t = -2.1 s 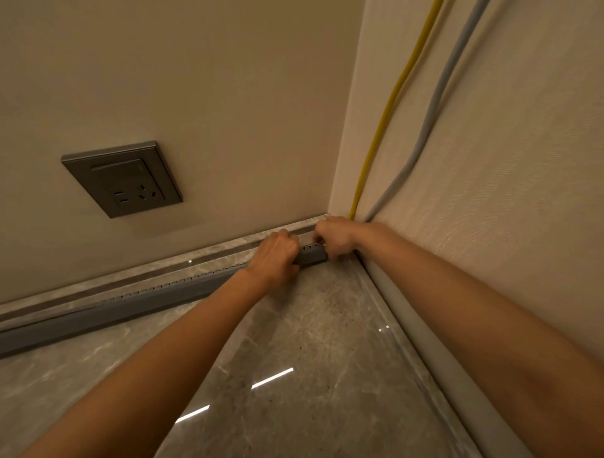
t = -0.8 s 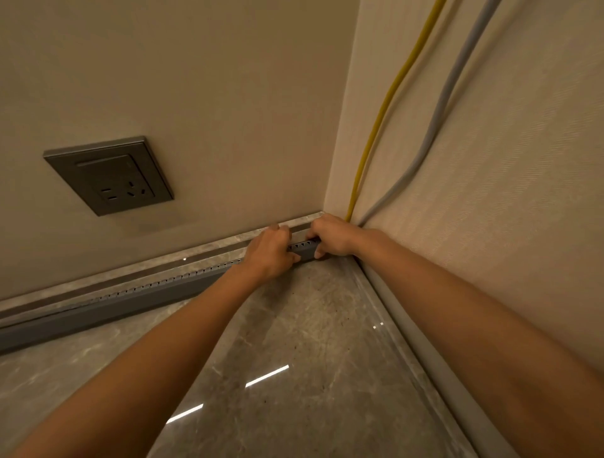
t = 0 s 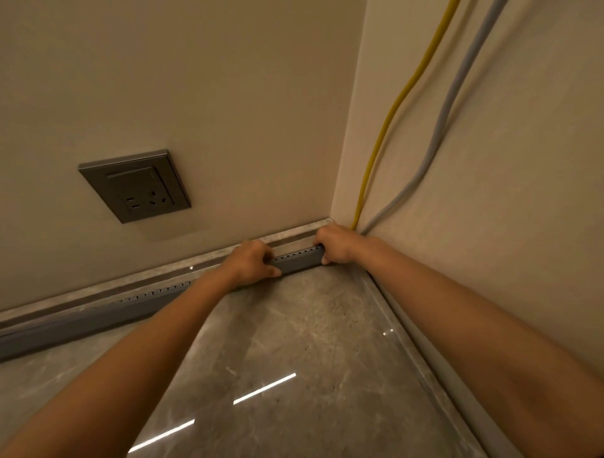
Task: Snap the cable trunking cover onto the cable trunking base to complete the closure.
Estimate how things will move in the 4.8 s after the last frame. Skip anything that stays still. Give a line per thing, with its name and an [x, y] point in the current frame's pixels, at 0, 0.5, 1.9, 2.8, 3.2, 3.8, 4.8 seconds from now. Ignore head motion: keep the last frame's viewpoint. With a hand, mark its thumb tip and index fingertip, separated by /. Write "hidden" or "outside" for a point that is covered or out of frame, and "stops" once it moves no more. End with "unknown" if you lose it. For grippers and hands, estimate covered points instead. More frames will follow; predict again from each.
long gray slotted cable trunking with cover: [99, 319] [79, 325] [49, 333] [29, 343] [39, 342] [56, 333] [18, 341]
left hand: [280, 270]/[270, 264] [258, 275]/[253, 261] [231, 279]/[225, 268] [216, 289]/[213, 269] [216, 290]/[215, 273] [248, 280]/[246, 260] [213, 293]/[212, 275]
right hand: [319, 260]/[314, 249] [278, 275]/[280, 255] [251, 281]/[253, 261] [238, 284]/[241, 259] [240, 289]/[244, 265] [291, 269]/[293, 251] [246, 281]/[243, 265]

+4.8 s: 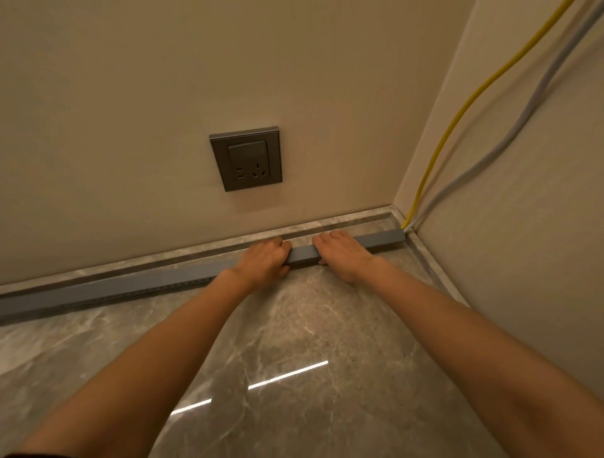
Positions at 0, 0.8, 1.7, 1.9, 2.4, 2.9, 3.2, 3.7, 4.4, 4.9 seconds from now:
long gray slotted cable trunking with cover: [137, 284] [111, 301] [101, 301] [98, 302] [89, 304] [65, 306] [72, 306] [69, 307] [72, 311] [83, 308]
left hand: [290, 262]/[286, 247] [246, 285]/[240, 272] [222, 280]/[220, 273] [222, 278]/[218, 272] [211, 282]/[209, 274] [167, 287]/[163, 277] [170, 285]/[166, 280] [100, 304]/[104, 294] [91, 306]/[98, 296] [40, 313]/[43, 303]
right hand: [317, 255]/[314, 241] [275, 288]/[278, 266] [240, 285]/[247, 269] [236, 285]/[243, 269] [233, 286]/[241, 272] [188, 290]/[199, 276] [192, 289]/[202, 276] [129, 306]/[146, 293] [115, 313]/[130, 301] [63, 318]/[83, 301]

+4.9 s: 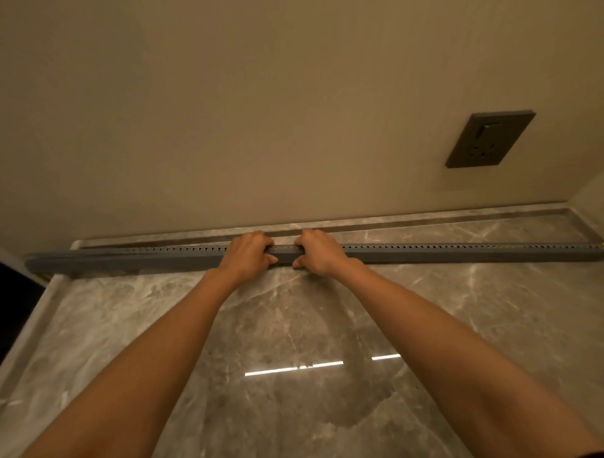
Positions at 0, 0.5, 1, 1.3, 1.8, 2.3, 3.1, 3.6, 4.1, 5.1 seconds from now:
long gray slotted cable trunking with cover: [302, 255] [321, 256] [310, 256] [307, 255] [303, 256] [305, 256] [300, 256] [297, 256] [291, 255] [294, 253]
left hand: [276, 254]/[270, 246] [269, 258]/[267, 245] [222, 259]/[217, 251] [224, 255]/[219, 246] [177, 258]/[177, 249] [176, 257]/[173, 249] [136, 263]/[134, 255] [79, 261]/[86, 246] [76, 263]/[83, 251] [181, 254]/[188, 247]
right hand: [291, 261]/[298, 250] [287, 263]/[297, 256] [238, 263]/[247, 256] [239, 261]/[248, 254] [203, 265]/[217, 258] [191, 265]/[202, 257] [145, 269]/[160, 255] [111, 265]/[133, 257] [96, 264]/[115, 250] [246, 259]/[243, 240]

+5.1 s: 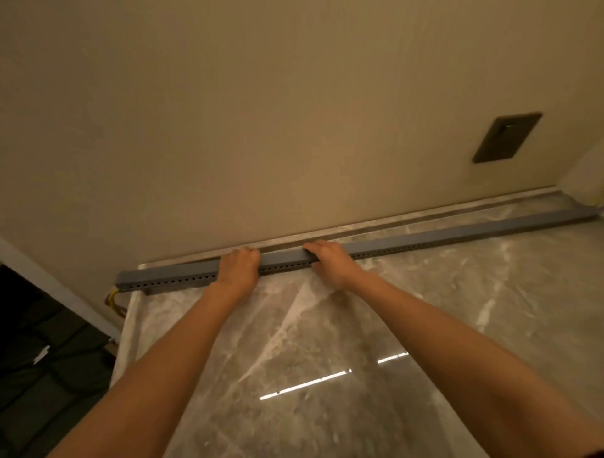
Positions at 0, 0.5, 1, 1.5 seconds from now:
long gray slotted cable trunking with cover: [359, 249] [375, 249] [400, 247] [393, 234]
left hand: [252, 264]/[253, 258] [401, 245]/[398, 236] [455, 237]/[441, 231] [438, 250]/[440, 240]
right hand: [315, 260]/[305, 245] [470, 242]/[456, 224] [547, 222]/[533, 216] [527, 210]/[515, 194]

